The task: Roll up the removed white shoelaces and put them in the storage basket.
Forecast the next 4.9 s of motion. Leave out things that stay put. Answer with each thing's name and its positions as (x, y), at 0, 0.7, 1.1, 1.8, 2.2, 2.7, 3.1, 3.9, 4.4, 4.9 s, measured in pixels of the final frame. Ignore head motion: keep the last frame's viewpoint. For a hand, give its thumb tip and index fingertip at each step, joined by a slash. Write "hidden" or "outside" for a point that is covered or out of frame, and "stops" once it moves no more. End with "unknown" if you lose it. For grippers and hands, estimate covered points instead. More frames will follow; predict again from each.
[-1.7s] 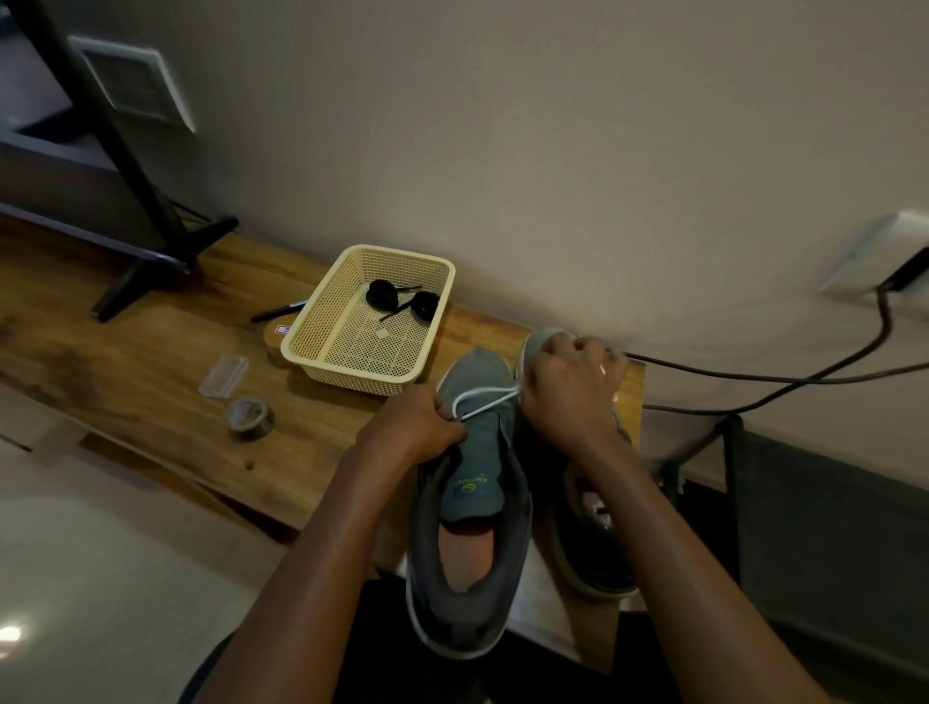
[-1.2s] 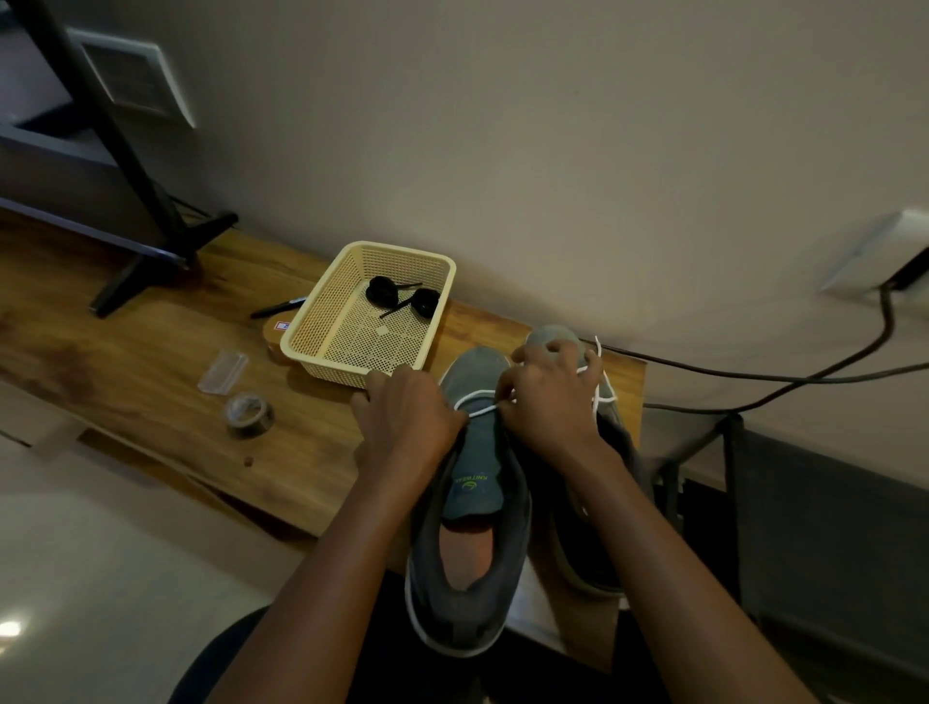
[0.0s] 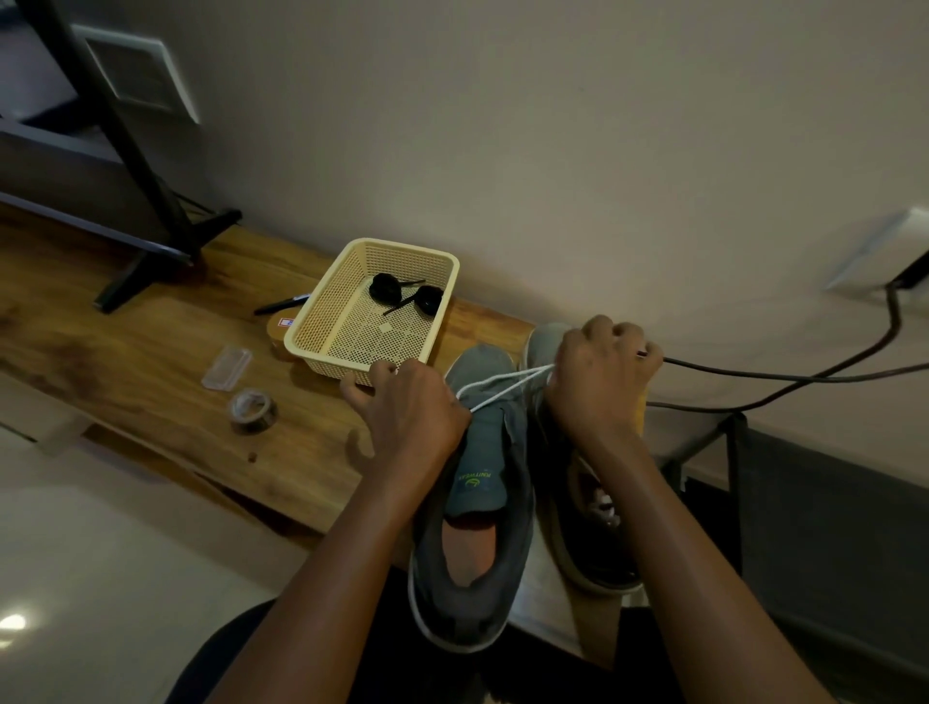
white shoelace: (515, 380) (502, 384) (508, 380) (507, 389) (516, 386) (537, 378) (507, 399) (510, 396) (519, 374) (519, 387)
left hand: (451, 392)/(440, 391) (455, 396)/(444, 395) (462, 376)/(453, 362) (483, 400)/(465, 396) (472, 403)/(459, 398) (469, 402)/(460, 398) (469, 401)/(459, 395) (467, 403)/(457, 393) (471, 400)/(460, 395) (463, 391)/(454, 391)
right hand: (570, 372)/(574, 361) (519, 385)/(513, 380) (523, 373)/(516, 355) (525, 388)/(520, 390) (537, 384)/(524, 372) (570, 365)/(561, 364) (519, 386)/(513, 384) (538, 369)/(522, 361) (565, 354)/(557, 352) (565, 359)/(567, 374)

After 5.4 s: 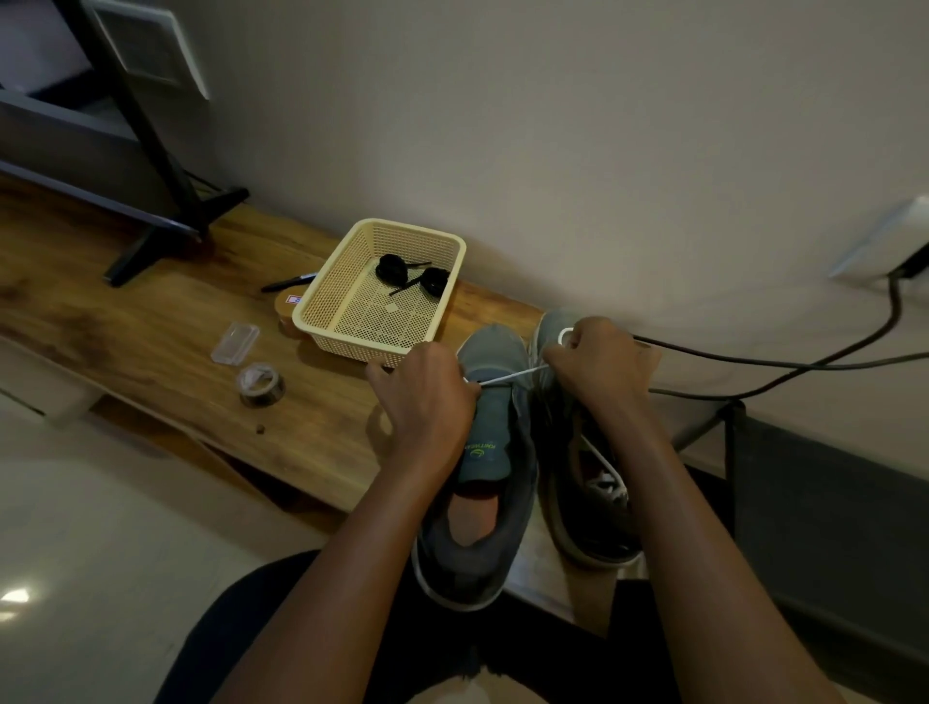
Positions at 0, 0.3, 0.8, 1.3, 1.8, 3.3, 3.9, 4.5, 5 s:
white shoelace: (528, 370) (566, 358) (615, 371) (670, 646) hidden outside outside outside (569, 702)
left hand: (467, 366)/(454, 364) (464, 372)/(453, 375) (546, 388)/(572, 400) unknown
right hand: (555, 340)/(572, 355) (592, 332)/(602, 339) (625, 332)/(632, 348) (710, 700)/outside unknown

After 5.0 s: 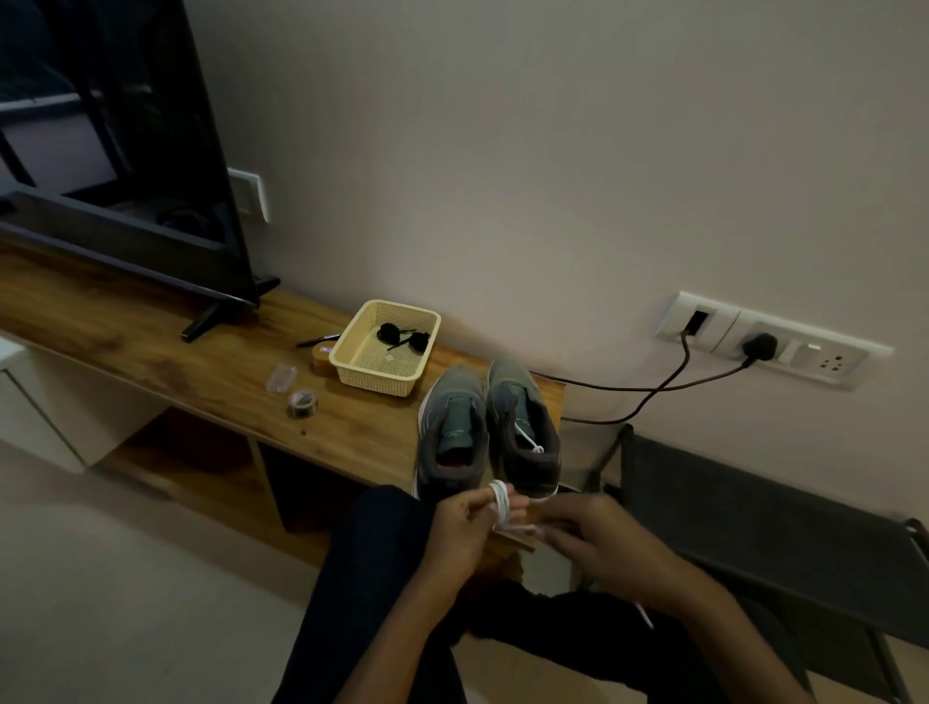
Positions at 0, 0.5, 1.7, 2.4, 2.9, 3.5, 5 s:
white shoelace: (501, 505) (486, 493) (475, 503) (459, 501) (431, 370) (406, 356) (419, 358)
left hand: (497, 509)/(517, 496) (483, 493)/(502, 474) (470, 494)/(481, 518) (437, 456)/(463, 477) (397, 382)/(409, 375) (378, 380)/(391, 371) (492, 396)/(507, 385)
right hand: (530, 527)/(518, 536) (509, 552)/(497, 575) (475, 502)/(470, 500) (471, 486)/(466, 484) (444, 366)/(441, 366) (407, 338)/(410, 336) (558, 412)/(547, 406)

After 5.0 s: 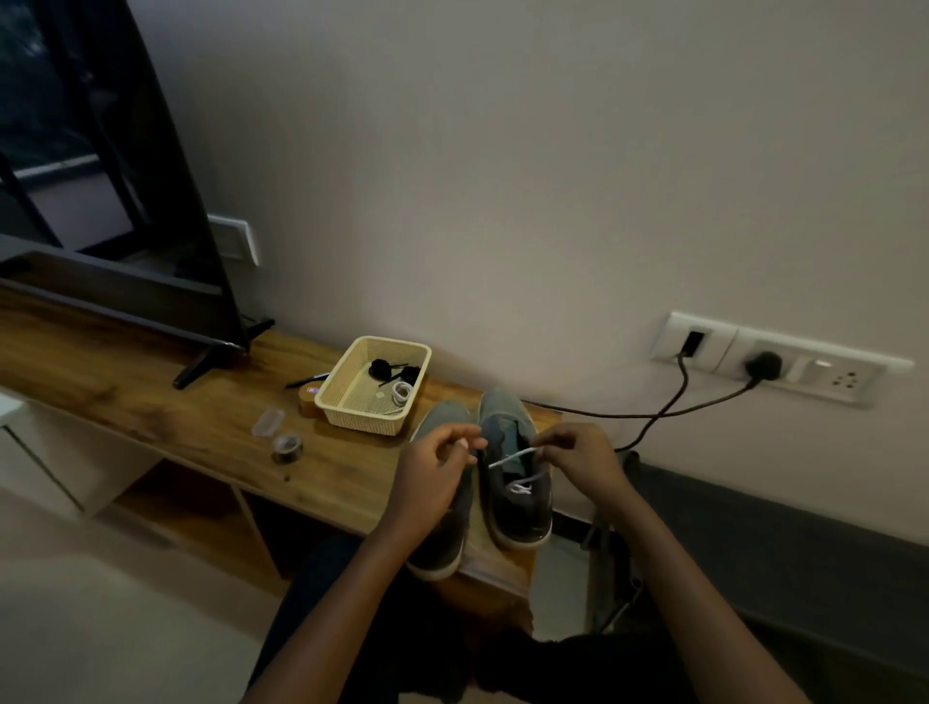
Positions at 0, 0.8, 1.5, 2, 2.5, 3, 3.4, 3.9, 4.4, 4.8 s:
white shoelace: (517, 467) (540, 565) (525, 600) (497, 561) (502, 530) (514, 596) (472, 536) (507, 584) (495, 610) (493, 552)
left hand: (464, 439)/(480, 426) (542, 564)/(567, 551) (516, 581)/(532, 587) (482, 530)/(496, 527) (489, 515)/(512, 508) (517, 582)/(524, 589) (458, 513)/(471, 508) (503, 565)/(521, 564) (490, 588)/(503, 601) (484, 534)/(505, 532)
right hand: (541, 450)/(529, 444) (539, 536)/(527, 531) (525, 553)/(524, 551) (494, 580)/(475, 568) (498, 563)/(480, 569) (526, 546)/(510, 546) (479, 587)/(463, 602) (507, 564)/(493, 571) (493, 574)/(489, 583) (494, 569)/(479, 568)

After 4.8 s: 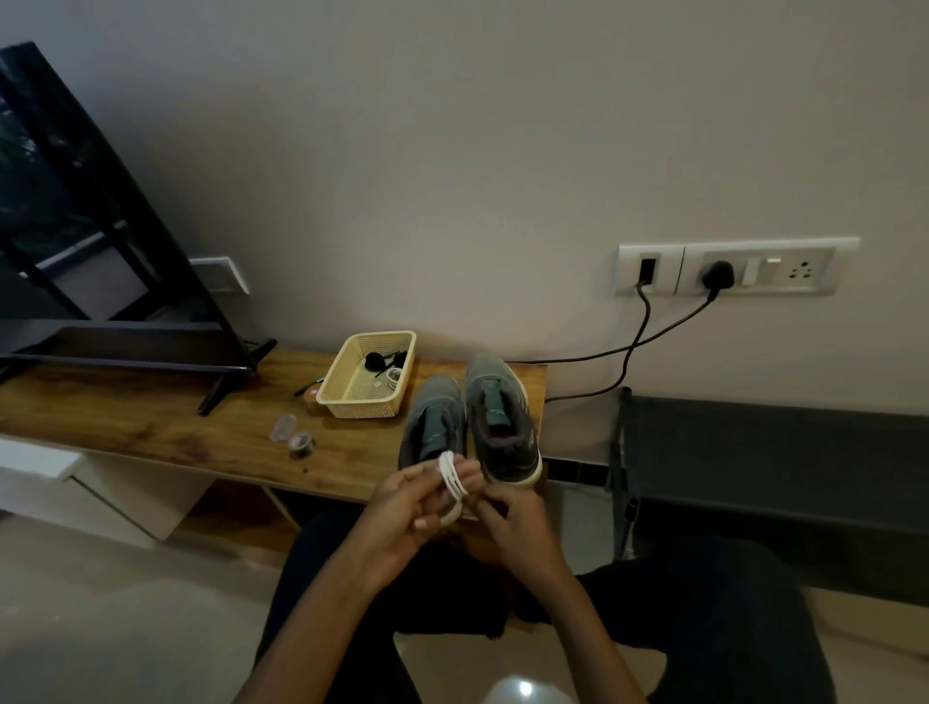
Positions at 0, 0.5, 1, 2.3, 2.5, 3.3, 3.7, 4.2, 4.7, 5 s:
white shoelace: (451, 479) (465, 527) (437, 478) (461, 518) (463, 531) (452, 534) (458, 516) (406, 417) (372, 369) (372, 379)
left hand: (446, 469)/(466, 464) (465, 518)/(478, 525) (437, 467)/(449, 460) (476, 515)/(482, 517) (477, 525)/(486, 522) (467, 518)/(471, 516) (456, 509)/(454, 498) (402, 417)/(401, 410) (369, 368)/(368, 366) (365, 375)/(369, 376)
right hand: (466, 498)/(451, 499) (473, 494)/(468, 498) (469, 518)/(453, 519) (468, 511)/(469, 506) (473, 518)/(471, 511) (461, 514)/(458, 509) (470, 509)/(469, 503) (424, 415)/(422, 409) (397, 369)/(392, 372) (396, 374)/(395, 378)

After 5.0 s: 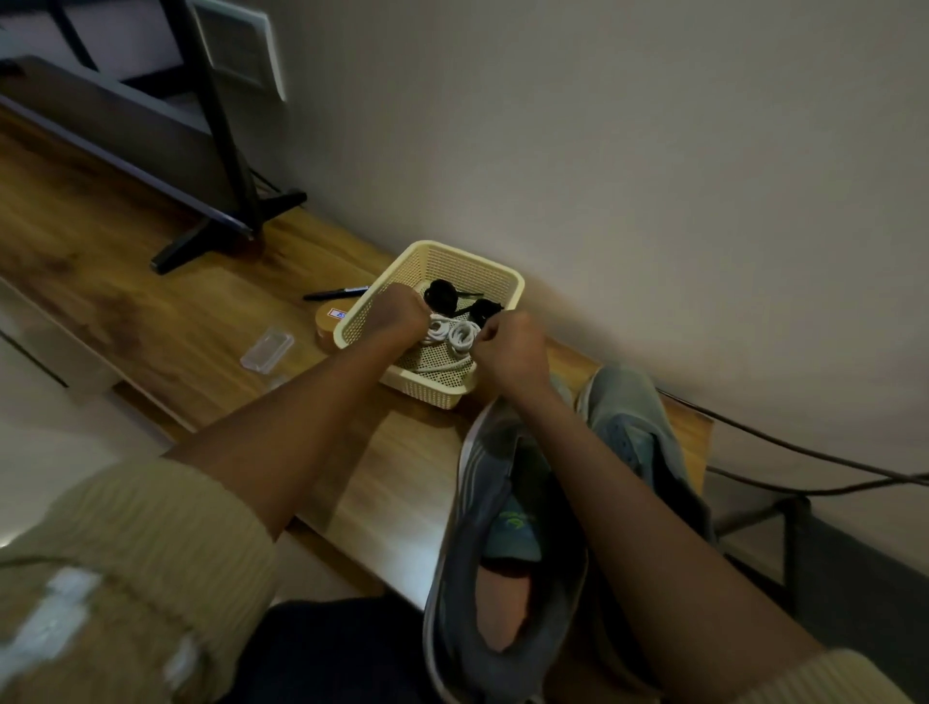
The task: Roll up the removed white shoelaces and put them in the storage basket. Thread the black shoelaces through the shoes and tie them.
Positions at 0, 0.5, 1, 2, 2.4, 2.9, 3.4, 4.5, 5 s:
black shoelace: (485, 312) (485, 312) (488, 310) (692, 469) (673, 424) (632, 421) (611, 394) (564, 420) (617, 405)
left hand: (425, 313)/(428, 316) (452, 280)/(448, 290) (474, 291)/(462, 290) (669, 448)/(697, 416) (602, 377)/(635, 392) (492, 334)/(511, 312) (411, 318)/(369, 270) (534, 395)/(539, 387) (629, 369)/(674, 371)
right hand: (480, 342)/(477, 347) (507, 355)/(507, 363) (558, 358)/(545, 364) (726, 485)/(731, 460) (838, 444)/(841, 431) (852, 453)/(847, 400) (924, 445)/(904, 427) (693, 431)/(670, 409) (627, 395)/(624, 362)

